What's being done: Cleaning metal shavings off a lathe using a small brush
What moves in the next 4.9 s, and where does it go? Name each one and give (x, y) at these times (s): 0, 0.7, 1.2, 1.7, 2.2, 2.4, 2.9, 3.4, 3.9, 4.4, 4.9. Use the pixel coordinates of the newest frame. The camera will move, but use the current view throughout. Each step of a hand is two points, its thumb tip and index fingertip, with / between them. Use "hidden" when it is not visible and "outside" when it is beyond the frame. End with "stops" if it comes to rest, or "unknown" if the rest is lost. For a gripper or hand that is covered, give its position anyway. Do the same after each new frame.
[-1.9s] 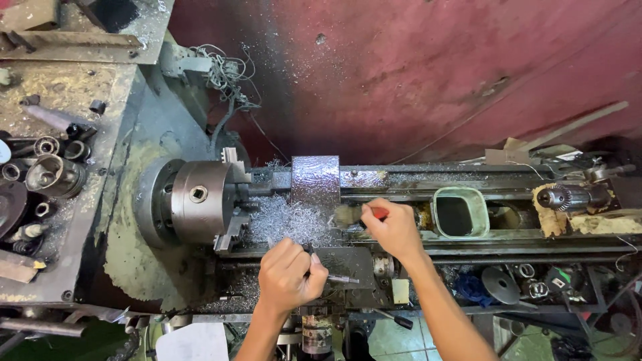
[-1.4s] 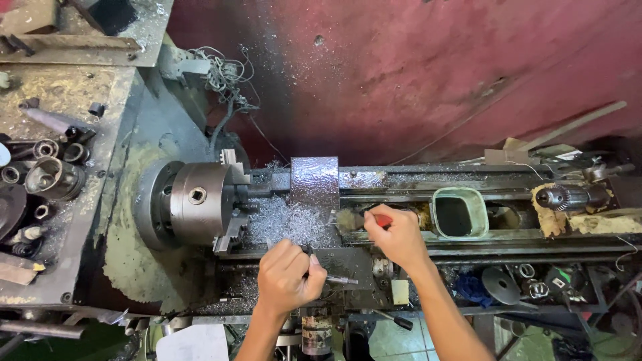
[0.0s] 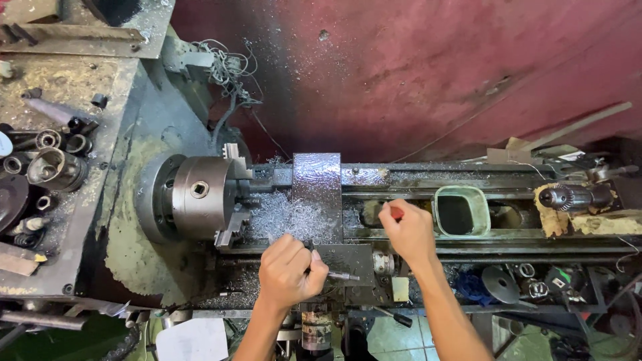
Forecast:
small brush with red handle: (383, 212) (380, 211) (378, 211) (382, 210) (364, 207) (365, 205) (368, 209) (363, 213) (357, 217) (358, 225) (348, 222)
right hand: (387, 207)/(385, 215) (383, 207)/(383, 215) (380, 209)/(378, 210) (387, 202)/(385, 209) (371, 200)/(366, 206) (372, 198)/(367, 208) (372, 206)/(370, 212) (365, 209)/(363, 217) (360, 214)/(361, 225) (361, 219)/(364, 227) (350, 218)/(353, 228)

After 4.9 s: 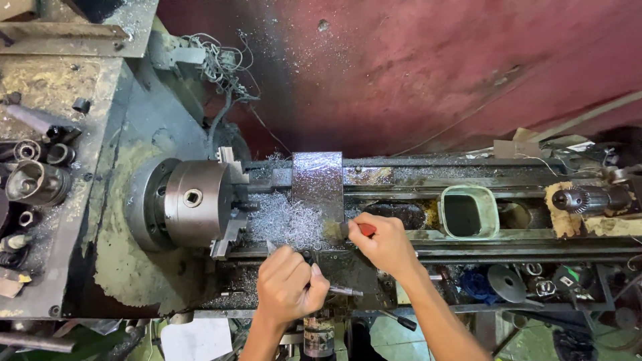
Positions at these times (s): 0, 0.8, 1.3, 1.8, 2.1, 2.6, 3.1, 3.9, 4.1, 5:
small brush with red handle: (349, 230) (343, 236) (355, 235) (356, 230) (366, 221) (371, 218) (376, 222) (352, 224) (373, 213) (349, 222)
right hand: (351, 225)/(354, 236) (346, 238)/(348, 243) (359, 236)/(360, 240) (361, 227)/(360, 233) (370, 220)/(371, 224) (376, 218)/(375, 220) (381, 220)/(377, 222) (357, 222)/(356, 228) (378, 213)/(376, 212) (354, 219)/(352, 222)

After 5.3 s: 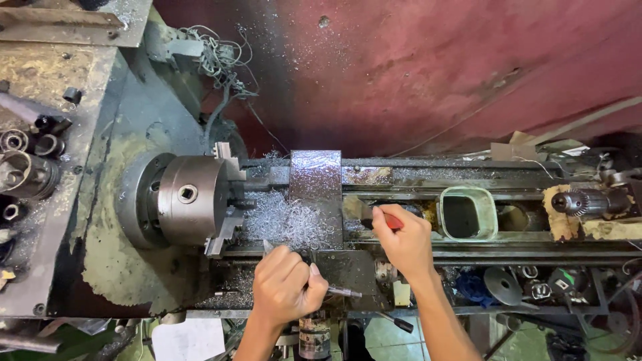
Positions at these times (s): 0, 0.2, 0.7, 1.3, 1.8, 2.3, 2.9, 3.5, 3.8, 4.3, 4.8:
small brush with red handle: (369, 213) (351, 222) (362, 216) (370, 207) (328, 214) (359, 201) (360, 191) (325, 216) (351, 201) (351, 211) (363, 216)
right hand: (376, 213)/(375, 218) (358, 218)/(353, 221) (368, 216)/(364, 221) (377, 207)/(373, 208) (336, 210)/(332, 212) (367, 200)/(364, 199) (365, 192)/(361, 195) (330, 214)/(327, 213) (355, 199)/(353, 203) (355, 205)/(352, 210) (368, 207)/(365, 216)

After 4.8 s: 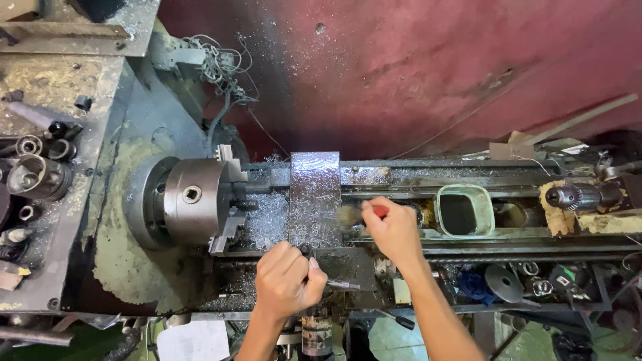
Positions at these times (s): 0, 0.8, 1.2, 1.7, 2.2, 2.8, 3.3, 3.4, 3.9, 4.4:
small brush with red handle: (361, 214) (358, 207) (362, 195) (365, 196) (378, 207) (372, 216) (361, 212) (372, 208) (371, 200) (328, 182)
right hand: (365, 204)/(362, 214) (362, 201)/(361, 210) (366, 187)/(361, 194) (370, 187)/(366, 193) (378, 199)/(375, 209) (374, 207)/(373, 208) (367, 205)/(363, 213) (376, 200)/(374, 208) (375, 193)/(372, 204) (331, 172)/(331, 187)

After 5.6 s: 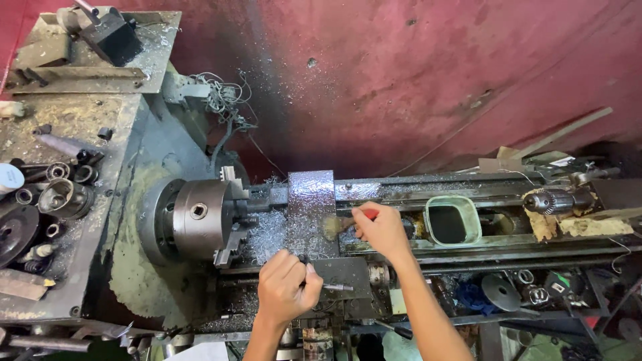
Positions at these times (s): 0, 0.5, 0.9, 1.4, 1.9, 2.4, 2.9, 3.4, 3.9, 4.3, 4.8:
small brush with red handle: (349, 222) (338, 217) (337, 227) (338, 232) (345, 235) (345, 229) (337, 227) (343, 223) (343, 223) (348, 223) (349, 227)
right hand: (355, 210)/(350, 219) (343, 211)/(340, 214) (340, 218)/(338, 227) (341, 223)/(341, 233) (347, 226)/(348, 237) (348, 220)/(346, 230) (339, 218)/(338, 227) (345, 216)/(342, 221) (346, 216)/(345, 226) (349, 216)/(358, 233) (351, 220)/(349, 229)

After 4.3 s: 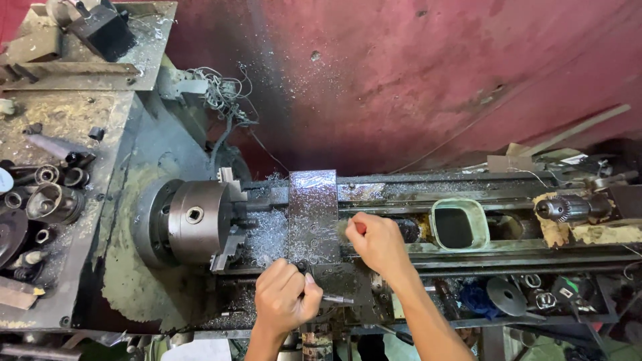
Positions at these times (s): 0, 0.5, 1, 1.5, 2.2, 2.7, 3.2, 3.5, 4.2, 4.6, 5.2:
small brush with red handle: (350, 229) (351, 233) (335, 240) (339, 237) (345, 217) (346, 216) (360, 211) (365, 237) (346, 227) (341, 219) (326, 204)
right hand: (351, 222)/(360, 239) (353, 226)/(351, 235) (337, 232)/(340, 245) (341, 228)/(339, 237) (348, 211)/(351, 224) (350, 209)/(348, 218) (365, 206)/(361, 212) (364, 228)/(373, 247) (349, 221)/(347, 228) (342, 217)/(341, 220) (330, 196)/(335, 215)

